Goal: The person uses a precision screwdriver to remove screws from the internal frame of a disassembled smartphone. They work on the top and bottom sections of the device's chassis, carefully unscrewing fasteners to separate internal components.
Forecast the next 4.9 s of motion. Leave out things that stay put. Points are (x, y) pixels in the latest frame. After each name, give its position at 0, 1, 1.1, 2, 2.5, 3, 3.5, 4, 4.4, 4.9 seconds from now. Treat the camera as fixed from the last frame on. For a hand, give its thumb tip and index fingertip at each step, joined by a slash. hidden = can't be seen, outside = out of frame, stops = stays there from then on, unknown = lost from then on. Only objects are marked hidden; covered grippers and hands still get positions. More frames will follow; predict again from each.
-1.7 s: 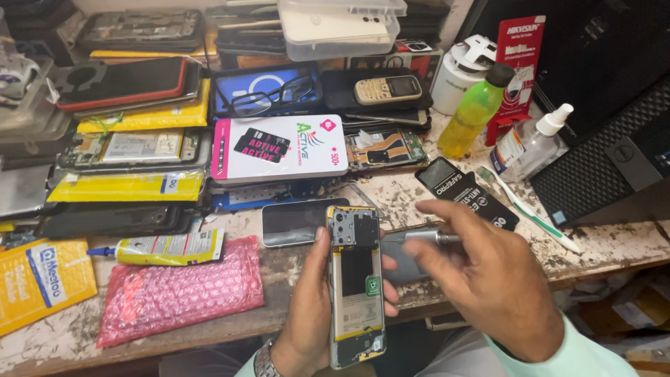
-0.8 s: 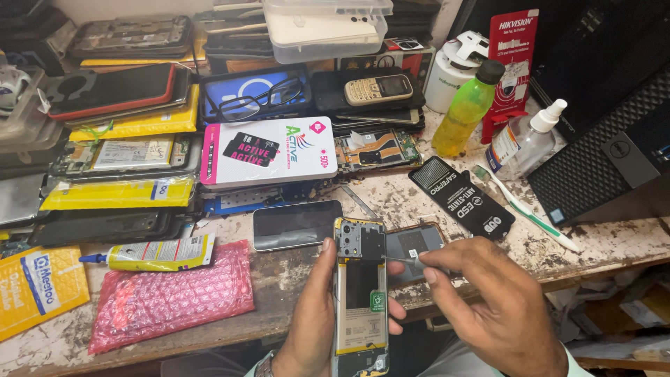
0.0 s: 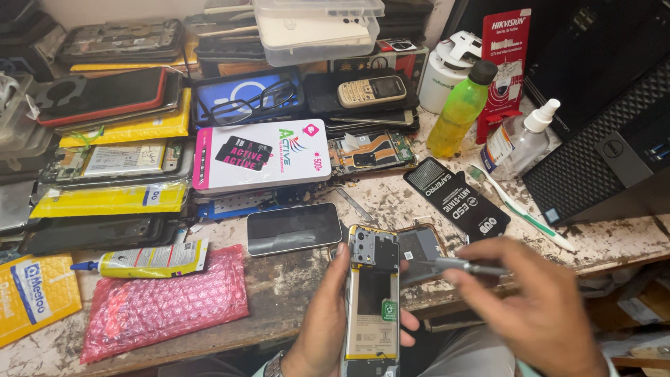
opened smartphone with exposed battery: (373, 306) (365, 276) (364, 275) (364, 272) (365, 269) (372, 288) (372, 285) (370, 285) (370, 282) (367, 278)
silver precision screwdriver: (452, 265) (414, 247) (411, 244) (413, 244) (416, 246) (426, 263) (409, 258) (401, 255) (416, 246) (414, 243)
left hand: (338, 247)/(405, 265) (336, 224)/(394, 250) (337, 224)/(393, 247) (342, 223)/(392, 235) (342, 219)/(392, 232) (352, 230)/(408, 257) (350, 230)/(404, 255) (352, 233)/(402, 254) (351, 229)/(400, 252) (348, 225)/(402, 251)
right hand: (456, 276)/(458, 259) (416, 258)/(427, 235) (416, 253)/(424, 235) (423, 250)/(418, 225) (420, 254)/(420, 237) (431, 276)/(429, 257) (417, 267)/(421, 251) (411, 262)/(408, 238) (403, 257)/(429, 204) (407, 247)/(413, 223)

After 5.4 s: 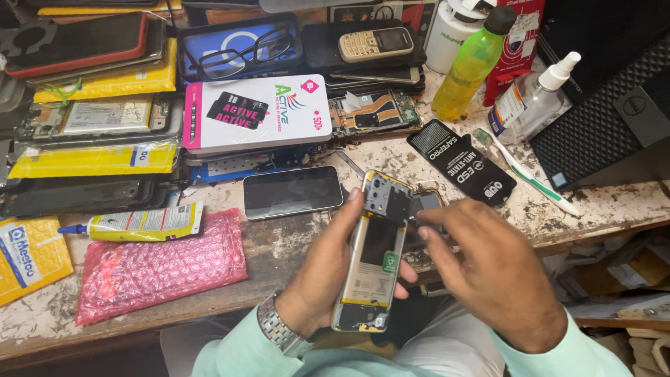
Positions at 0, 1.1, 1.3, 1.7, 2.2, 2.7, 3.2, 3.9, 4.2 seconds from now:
silver precision screwdriver: (424, 222) (421, 201) (431, 197) (430, 196) (434, 196) (430, 194) (439, 223) (433, 189) (432, 187)
left hand: (352, 192)/(411, 223) (358, 201)/(411, 219) (362, 198)/(415, 225) (364, 193)/(419, 224) (358, 196)/(409, 221) (352, 195)/(401, 212) (356, 193)/(416, 229) (356, 196)/(412, 221) (359, 197)/(411, 221)
right hand: (427, 235)/(428, 217) (423, 207)/(432, 189) (422, 210)/(434, 168) (431, 215)/(440, 183) (422, 215)/(453, 168) (423, 203)/(433, 183) (441, 232)/(438, 217) (434, 199)/(438, 180) (429, 194)/(436, 172)

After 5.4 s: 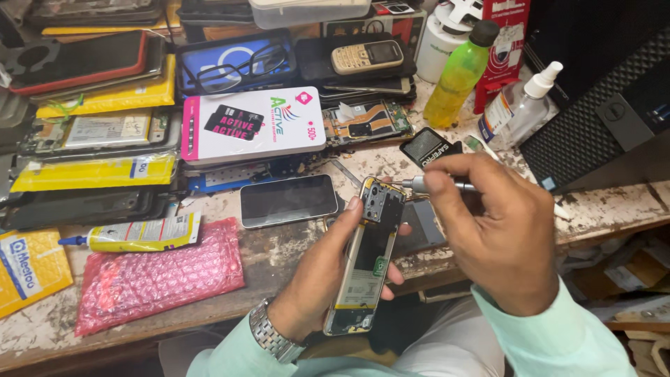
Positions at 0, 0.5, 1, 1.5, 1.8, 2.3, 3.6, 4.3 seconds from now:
opened smartphone with exposed battery: (364, 258) (360, 258) (364, 261) (364, 261) (363, 262) (361, 262) (361, 258) (369, 271)
silver precision screwdriver: (425, 184) (440, 202) (418, 196) (418, 195) (423, 196) (421, 200) (430, 193) (425, 240)
left hand: (351, 201)/(397, 215) (340, 201)/(391, 214) (344, 205)/(399, 220) (345, 206)/(397, 219) (343, 205)/(396, 218) (342, 206)/(393, 217) (340, 202)/(391, 213) (351, 207)/(411, 231)
right hand: (436, 183)/(436, 170) (457, 223)/(454, 207) (426, 211)/(426, 194) (424, 211)/(426, 194) (433, 213)/(435, 196) (432, 216)/(433, 200) (424, 203)/(433, 180) (435, 254)/(428, 231)

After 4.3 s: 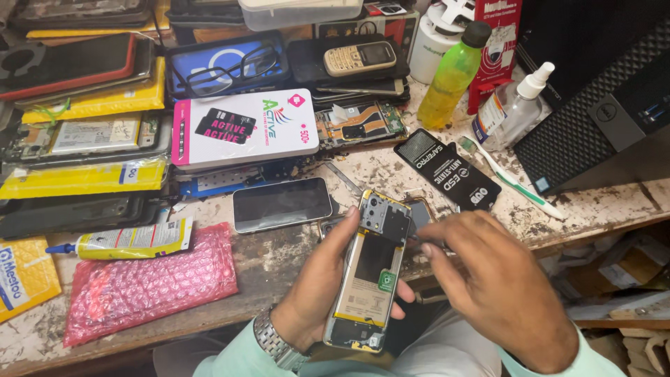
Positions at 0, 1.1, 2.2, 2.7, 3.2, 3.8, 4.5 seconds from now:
opened smartphone with exposed battery: (367, 273) (367, 268) (362, 267) (358, 258) (358, 256) (353, 255) (364, 266)
silver precision screwdriver: (423, 242) (417, 212) (409, 208) (424, 193) (422, 191) (428, 197) (450, 229)
left hand: (349, 210)/(409, 233) (351, 210)/(403, 226) (342, 215)/(392, 234) (340, 204)/(388, 213) (337, 201)/(386, 212) (333, 199)/(384, 210) (342, 206)/(402, 220)
right hand: (433, 256)/(426, 233) (423, 213)/(426, 197) (411, 205)/(414, 190) (414, 202)/(431, 153) (415, 196)/(427, 158) (445, 217)/(439, 197) (459, 247)/(456, 220)

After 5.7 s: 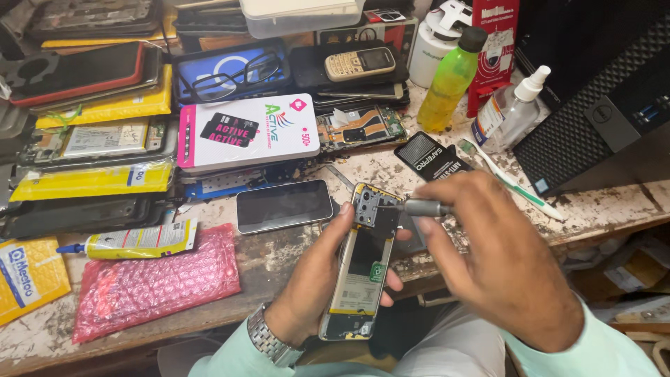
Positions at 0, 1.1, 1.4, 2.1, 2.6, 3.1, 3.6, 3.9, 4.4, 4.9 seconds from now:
silver precision screwdriver: (423, 208) (442, 226) (450, 237) (445, 214) (423, 208) (436, 200) (443, 201) (439, 198) (437, 224) (448, 214)
right hand: (427, 224)/(427, 192) (449, 239)/(441, 220) (455, 252)/(447, 226) (445, 221)/(455, 202) (435, 235)/(428, 206) (435, 219)/(436, 183) (441, 216)/(456, 172) (436, 204)/(444, 186) (440, 236)/(435, 219) (459, 225)/(460, 209)

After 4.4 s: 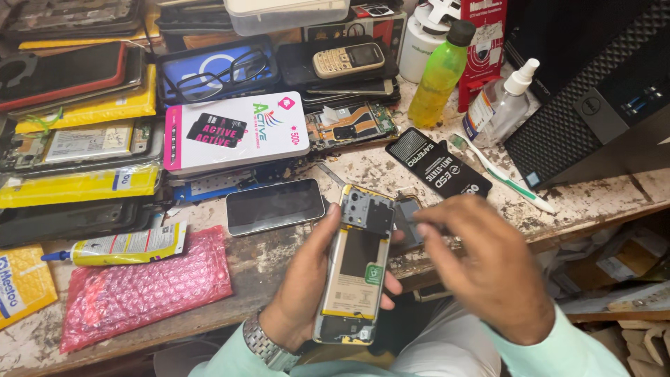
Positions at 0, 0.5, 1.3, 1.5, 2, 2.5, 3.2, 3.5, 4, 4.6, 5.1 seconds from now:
silver precision screwdriver: (424, 222) (434, 212) (438, 208) (436, 206) (431, 202) (435, 209) (429, 210) (429, 206) (429, 203) (429, 212) (439, 232)
left hand: (330, 209)/(392, 228) (333, 206)/(395, 220) (333, 210)/(391, 223) (331, 206)/(388, 218) (327, 203)/(382, 212) (322, 203)/(378, 214) (322, 203)/(381, 215) (324, 204)/(383, 216) (324, 204)/(381, 217) (319, 206)/(379, 217) (327, 207)/(385, 217)
right hand: (427, 234)/(422, 217) (445, 222)/(445, 206) (431, 224)/(439, 182) (440, 221)/(435, 195) (433, 209)/(437, 181) (447, 222)/(441, 203) (436, 220)/(427, 204) (432, 214)/(435, 197) (432, 213)/(436, 181) (440, 225)/(433, 209) (454, 252)/(445, 233)

